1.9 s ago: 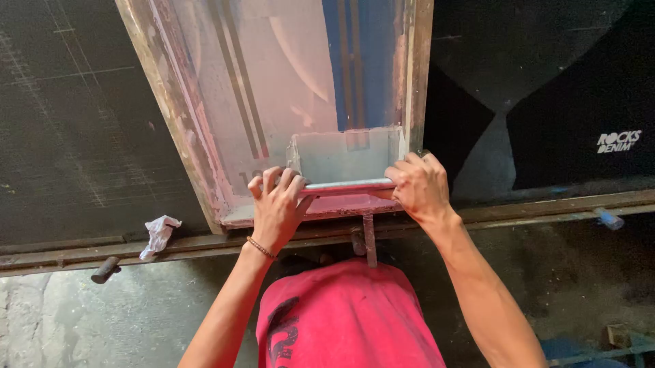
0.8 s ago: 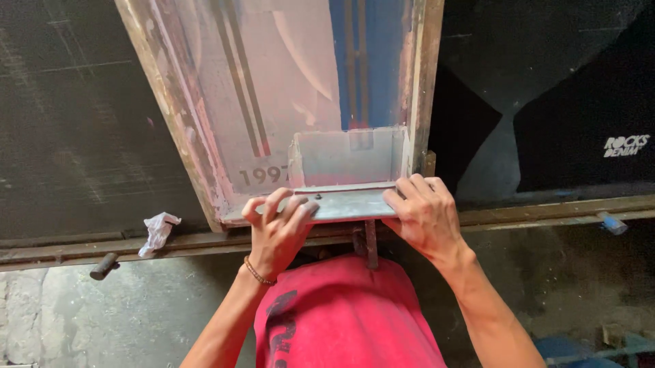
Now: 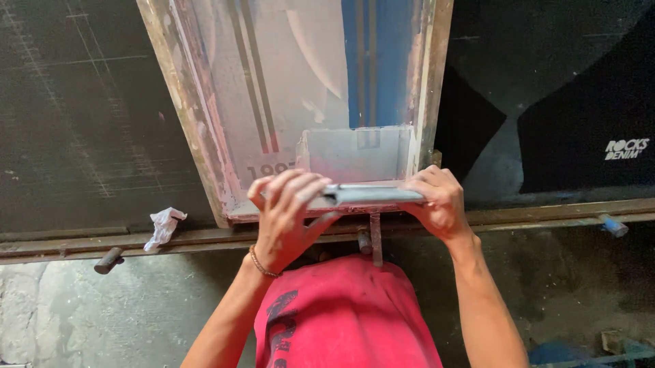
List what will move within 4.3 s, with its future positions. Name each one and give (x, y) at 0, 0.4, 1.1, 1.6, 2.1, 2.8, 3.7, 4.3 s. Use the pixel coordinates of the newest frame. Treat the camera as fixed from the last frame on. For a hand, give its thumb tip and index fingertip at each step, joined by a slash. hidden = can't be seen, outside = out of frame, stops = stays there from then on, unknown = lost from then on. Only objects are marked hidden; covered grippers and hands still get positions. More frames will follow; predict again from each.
metal squeegee: (370, 196) (435, 131) (447, 101) (444, 103) (442, 102) (357, 180) (352, 187) (353, 184)
left hand: (339, 207)/(332, 178) (201, 157)/(183, 136) (183, 133)/(187, 112) (179, 135)/(188, 111) (189, 132)/(195, 108) (325, 191)/(324, 150) (318, 194)/(315, 178) (317, 188)/(317, 169)
right hand: (389, 200)/(401, 193) (433, 153)/(437, 158) (434, 125)/(443, 157) (431, 125)/(436, 157) (434, 125)/(439, 152) (377, 185)/(397, 180) (390, 187)/(392, 182) (381, 175)/(396, 183)

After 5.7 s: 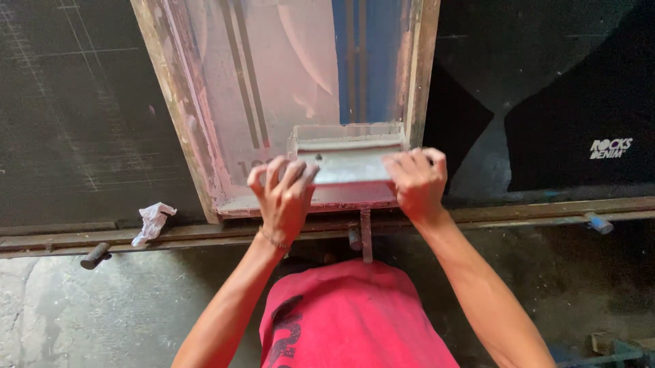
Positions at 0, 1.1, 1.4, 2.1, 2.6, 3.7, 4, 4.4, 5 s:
metal squeegee: (350, 164) (351, 205) (349, 215) (380, 164) (443, 114) (442, 104) (447, 105) (441, 109) (437, 110)
wooden screen printing frame: (297, 86) (297, 86) (297, 86) (297, 86) (306, 77) (305, 75) (303, 74) (301, 79) (301, 79)
left hand: (313, 171)/(317, 167) (316, 218)/(318, 208) (310, 221)/(316, 214) (278, 167)/(255, 145) (199, 145)/(192, 131) (181, 144)/(189, 127) (174, 145)/(185, 128) (172, 147)/(187, 126) (173, 147)/(190, 124)
right hand: (385, 159)/(388, 164) (380, 202)/(377, 204) (378, 208)/(375, 209) (398, 170)/(417, 200) (435, 139)/(440, 163) (436, 120)/(445, 153) (441, 128)/(453, 163) (435, 129)/(446, 165) (434, 132)/(444, 166)

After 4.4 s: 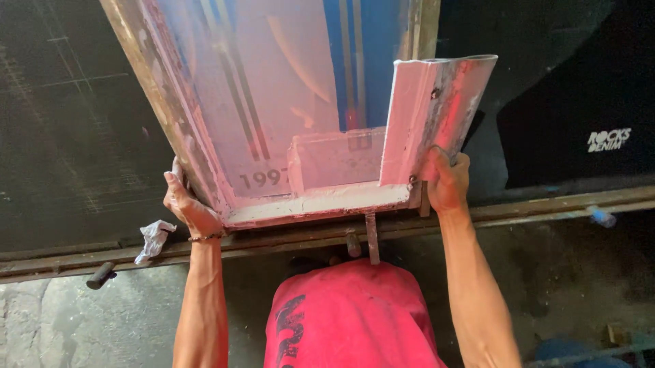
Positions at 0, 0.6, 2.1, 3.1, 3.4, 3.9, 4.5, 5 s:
metal squeegee: (434, 121) (430, 122) (349, 195) (343, 227) (344, 225) (426, 138) (431, 125) (422, 123)
left hand: (165, 172)/(181, 150) (166, 173)/(183, 148) (314, 209)/(322, 199) (309, 240)/(316, 231) (314, 238)/(310, 221) (194, 174)/(185, 161) (177, 172)/(180, 154) (167, 173)/(180, 151)
right hand: (429, 140)/(441, 176) (427, 144)/(440, 177) (380, 193)/(378, 194) (375, 223)/(369, 223) (369, 223)/(384, 226) (418, 166)/(423, 172) (424, 145)/(430, 170) (421, 149)/(428, 172)

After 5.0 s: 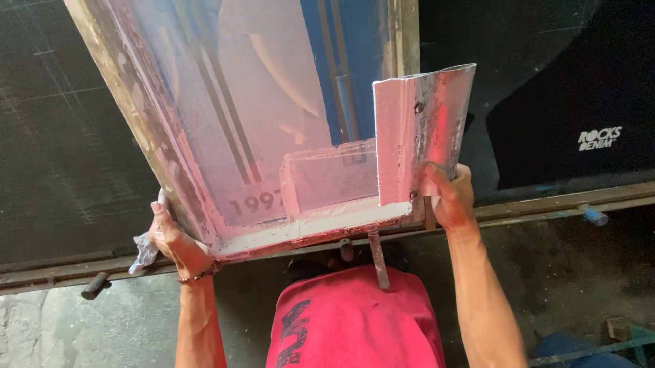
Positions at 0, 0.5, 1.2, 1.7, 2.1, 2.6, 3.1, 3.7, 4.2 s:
metal squeegee: (421, 135) (421, 125) (431, 123) (427, 135) (432, 132) (424, 136) (428, 139) (326, 195) (253, 229)
wooden screen printing frame: (274, 114) (269, 118) (284, 109) (281, 113) (285, 114) (284, 113) (279, 113) (299, 124) (299, 124)
left hand: (153, 203)/(167, 177) (145, 203)/(159, 178) (160, 203)/(171, 183) (160, 205)/(174, 184) (166, 208)/(177, 188) (172, 209)/(176, 187) (171, 220)/(161, 203) (194, 276)/(203, 261) (158, 301)/(171, 290)
right hand: (420, 163)/(429, 186) (421, 148)/(427, 178) (431, 162)/(426, 145) (422, 162)/(424, 166) (433, 169)/(428, 166) (428, 174)/(427, 180) (421, 180)/(423, 162) (312, 236)/(300, 247) (246, 261)/(234, 270)

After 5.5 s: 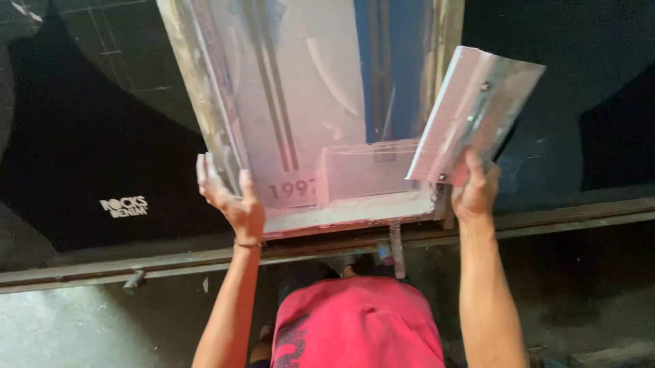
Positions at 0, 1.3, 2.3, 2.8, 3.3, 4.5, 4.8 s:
metal squeegee: (474, 117) (429, 115) (355, 194) (352, 187) (355, 184) (358, 213) (354, 165)
wooden screen printing frame: (325, 107) (301, 107) stops
left hand: (245, 169)/(211, 152) (203, 160)/(186, 146) (323, 200)/(317, 187) (317, 190)/(314, 176) (317, 196)/(323, 191) (319, 220)/(327, 214) (316, 167)/(319, 168)
right hand: (465, 139)/(461, 144) (434, 147)/(426, 129) (381, 184)/(392, 183) (368, 181)/(393, 177) (382, 180)/(390, 182) (384, 203)/(388, 210) (381, 157)/(389, 164)

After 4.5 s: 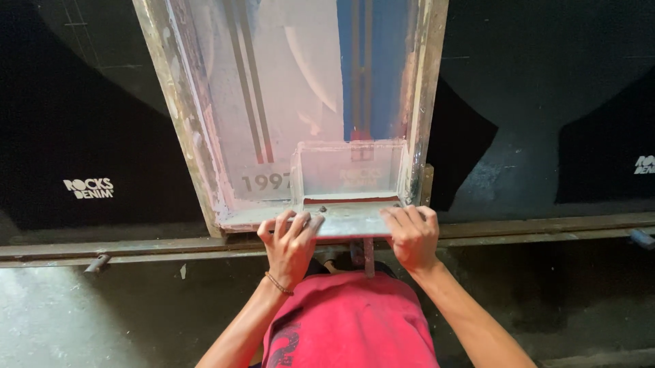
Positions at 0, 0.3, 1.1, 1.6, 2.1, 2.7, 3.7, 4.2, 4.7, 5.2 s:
metal squeegee: (352, 218) (353, 169) (351, 224) (350, 232) (400, 158) (433, 150) (436, 140) (434, 128) (438, 132) (438, 134)
wooden screen printing frame: (303, 100) (303, 100) (303, 100) (303, 100) (303, 100) (298, 89) (292, 94) (279, 99) (289, 101) (288, 105)
left hand: (312, 222)/(321, 217) (314, 168)/(317, 170) (313, 231)/(320, 225) (311, 242)/(316, 232) (244, 182)/(213, 163) (201, 164)/(190, 152) (195, 151)/(189, 145) (184, 160)/(180, 143) (179, 161)/(185, 138) (178, 153)/(192, 135)
right hand: (380, 211)/(383, 217) (382, 164)/(388, 171) (380, 218)/(377, 219) (379, 226)/(380, 228) (410, 177)/(428, 176) (423, 168)/(427, 188) (441, 170)/(445, 167) (433, 158)/(434, 172) (428, 149)/(430, 178) (433, 166)/(428, 155)

